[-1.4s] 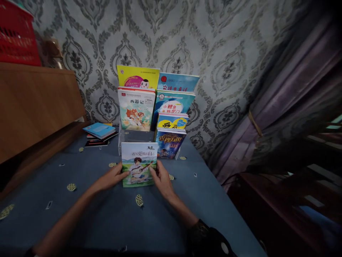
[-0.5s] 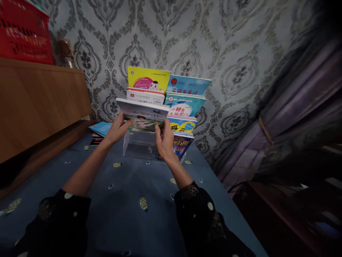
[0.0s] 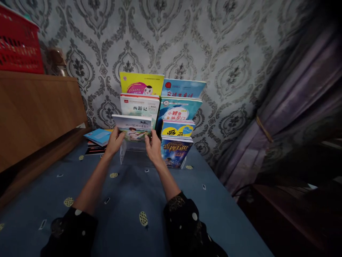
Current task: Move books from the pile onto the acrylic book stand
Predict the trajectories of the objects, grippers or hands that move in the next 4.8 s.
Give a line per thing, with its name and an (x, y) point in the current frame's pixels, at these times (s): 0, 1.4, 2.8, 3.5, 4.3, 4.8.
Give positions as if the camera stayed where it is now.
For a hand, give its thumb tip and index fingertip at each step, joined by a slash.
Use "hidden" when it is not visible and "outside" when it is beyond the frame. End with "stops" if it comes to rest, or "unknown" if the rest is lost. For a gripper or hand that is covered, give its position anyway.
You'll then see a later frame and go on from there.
book with boy on green and white cover: (134, 129) (136, 134) (137, 134) (135, 135) stops
left hand: (124, 132)/(126, 127) (124, 132)/(123, 126) (122, 133)/(123, 124) (122, 130)/(121, 123) (102, 136)/(102, 134) (107, 140)/(105, 137)

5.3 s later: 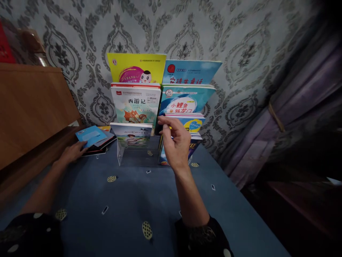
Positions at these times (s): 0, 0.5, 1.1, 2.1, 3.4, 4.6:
blue book with girl on cover: (91, 136) (91, 137) (83, 162) (160, 222) (158, 222) (157, 219)
left hand: (88, 147)/(87, 142) (87, 148)/(90, 139) (70, 181)/(82, 168) outside/(157, 250) (143, 190)/(145, 184) (150, 195)/(150, 184)
right hand: (165, 125)/(156, 119) (175, 123)/(164, 117) (171, 131)/(154, 122) (137, 228)/(130, 219) (147, 204)/(144, 187) (170, 181)/(164, 174)

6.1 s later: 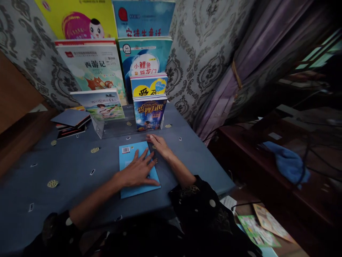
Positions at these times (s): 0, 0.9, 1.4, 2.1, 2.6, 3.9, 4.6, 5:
blue book with girl on cover: (138, 168) (135, 158) stops
left hand: (159, 184)/(158, 160) (148, 170)/(150, 151) (143, 144)/(145, 137) (144, 144)/(148, 139) (144, 147)/(149, 142) (145, 146)/(149, 141) (137, 147)/(140, 140) (120, 147)/(123, 142)
right hand: (148, 134)/(144, 135) (147, 132)/(144, 133) (148, 131)/(145, 131) (148, 130)/(145, 131) (148, 131)/(144, 132) (148, 131)/(144, 133) (143, 139)/(139, 136) (141, 142)/(138, 139)

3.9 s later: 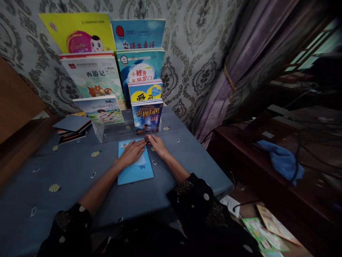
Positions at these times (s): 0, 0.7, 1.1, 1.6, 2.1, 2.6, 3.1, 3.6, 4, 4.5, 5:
left hand: (144, 149)/(147, 144) (137, 150)/(139, 143) (120, 150)/(122, 145) (130, 148)/(132, 142) (140, 145)/(144, 139) (140, 149)/(145, 144) (141, 159)/(148, 153) (143, 170)/(153, 166) (144, 180)/(156, 175) (131, 157)/(137, 150) (121, 140)/(127, 137)
right hand: (146, 134)/(143, 136) (142, 142)/(138, 139) (140, 145)/(137, 142) (144, 139)/(140, 137) (145, 137)/(141, 135) (144, 137)/(141, 135) (143, 137)/(140, 137) (143, 137)/(140, 137) (143, 139)/(139, 140) (141, 145)/(138, 142) (121, 157)/(116, 151)

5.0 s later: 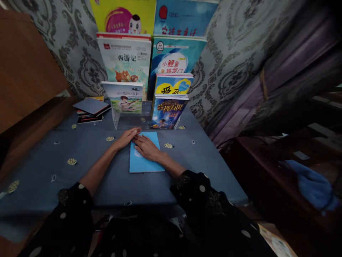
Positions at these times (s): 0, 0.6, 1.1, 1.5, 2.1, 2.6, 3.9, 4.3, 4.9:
blue book with girl on cover: (146, 151) (146, 151) (146, 151) (145, 153) (145, 179) (138, 166) (149, 153) stops
left hand: (137, 130)/(142, 129) (139, 132)/(143, 131) (140, 135)/(144, 135) (142, 141)/(144, 136) (150, 149)/(150, 153) (147, 140)/(150, 149) (134, 138)/(137, 136) (135, 138)/(138, 136) (143, 139)/(146, 137)
right hand: (134, 146)/(130, 140) (127, 173)/(122, 164) (136, 183)/(133, 163) (153, 181)/(152, 161) (161, 199)/(150, 187) (160, 161)/(157, 157) (161, 144)/(161, 143) (161, 140)/(157, 135) (164, 136)/(161, 133)

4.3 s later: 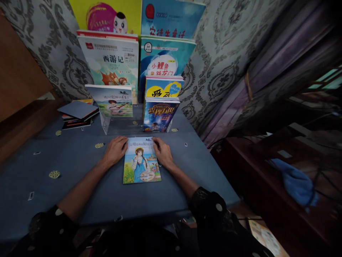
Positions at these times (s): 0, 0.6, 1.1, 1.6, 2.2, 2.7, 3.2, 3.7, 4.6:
left hand: (127, 144)/(130, 141) (135, 144)/(138, 141) (146, 145)/(150, 141) (151, 144)/(156, 140) (150, 144)/(155, 141) (150, 144)/(155, 142) (150, 144)/(155, 143) (150, 144)/(155, 142) (134, 145)/(138, 143)
right hand: (154, 144)/(150, 139) (157, 141)/(153, 137) (157, 139)/(154, 136) (158, 138)/(155, 135) stops

